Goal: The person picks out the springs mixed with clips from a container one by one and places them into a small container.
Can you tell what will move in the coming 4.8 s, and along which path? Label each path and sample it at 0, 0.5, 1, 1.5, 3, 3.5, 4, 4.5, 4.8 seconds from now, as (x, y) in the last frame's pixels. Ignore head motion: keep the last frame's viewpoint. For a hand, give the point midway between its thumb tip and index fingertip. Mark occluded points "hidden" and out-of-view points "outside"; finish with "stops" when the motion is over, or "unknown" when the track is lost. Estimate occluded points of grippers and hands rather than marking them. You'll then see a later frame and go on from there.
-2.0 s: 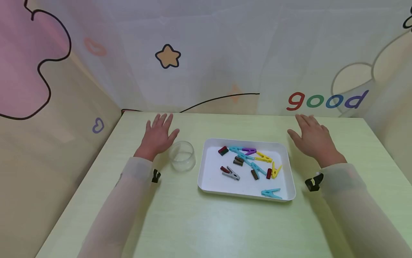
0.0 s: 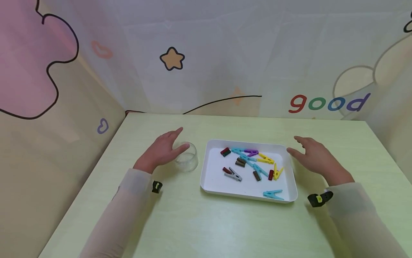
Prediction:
left hand: (189, 136) (191, 141) (192, 146) (193, 150) stops
right hand: (287, 143) (285, 149) (282, 152) (282, 155) (281, 150) (280, 149) (274, 152) (267, 160) (264, 166)

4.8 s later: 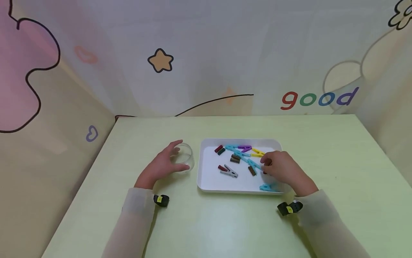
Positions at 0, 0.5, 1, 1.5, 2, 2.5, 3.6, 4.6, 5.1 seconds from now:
red spring: (265, 171) (267, 165) (267, 165) (267, 164) (267, 161) (263, 157) (250, 152) (233, 153) (226, 153)
right hand: (259, 165) (262, 165) (262, 164) (261, 164) (261, 160) (257, 156) (245, 153) (231, 153) (225, 152)

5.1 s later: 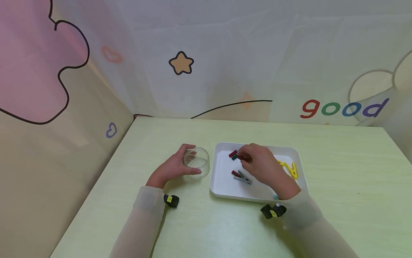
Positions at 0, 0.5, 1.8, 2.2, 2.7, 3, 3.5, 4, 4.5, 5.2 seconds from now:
red spring: (242, 158) (234, 156) (220, 155) (217, 155) (213, 155) (211, 155) (207, 155) (205, 155) (204, 156) (201, 164)
right hand: (239, 157) (233, 157) (219, 154) (216, 154) (212, 154) (210, 155) (206, 154) stops

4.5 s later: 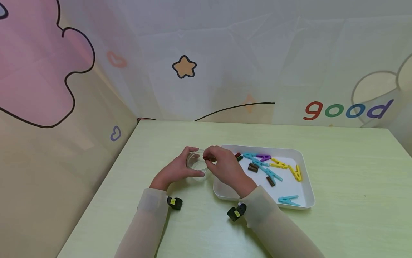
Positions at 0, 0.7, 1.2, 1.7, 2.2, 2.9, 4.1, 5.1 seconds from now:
red spring: (207, 158) (204, 166) hidden hidden hidden hidden hidden hidden
right hand: (206, 158) (207, 158) (208, 158) (210, 159) (213, 158) (218, 157) (222, 161) (230, 166)

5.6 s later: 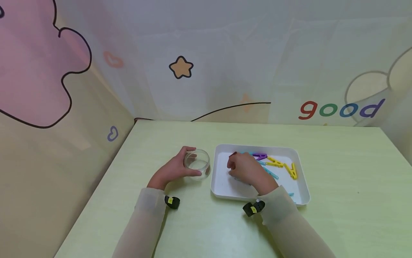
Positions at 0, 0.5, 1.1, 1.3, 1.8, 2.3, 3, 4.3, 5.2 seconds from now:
red spring: hidden hidden hidden hidden (230, 174) (232, 168) (231, 164) (227, 154) (222, 153)
right hand: (229, 168) (231, 170) (232, 171) (232, 171) (232, 171) (233, 168) (229, 161) (225, 152) (221, 151)

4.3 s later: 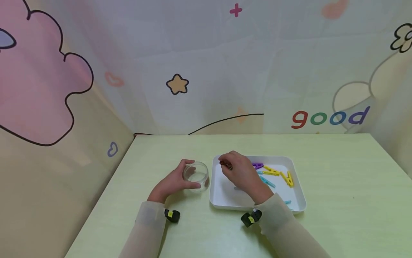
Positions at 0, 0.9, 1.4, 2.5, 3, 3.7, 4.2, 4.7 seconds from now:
red spring: (224, 163) (219, 162) (214, 164) (209, 167) (209, 167) (208, 170) (206, 172) (205, 173)
right hand: (221, 161) (217, 160) (213, 161) (208, 164) (207, 164) (206, 166) (204, 169) (204, 171)

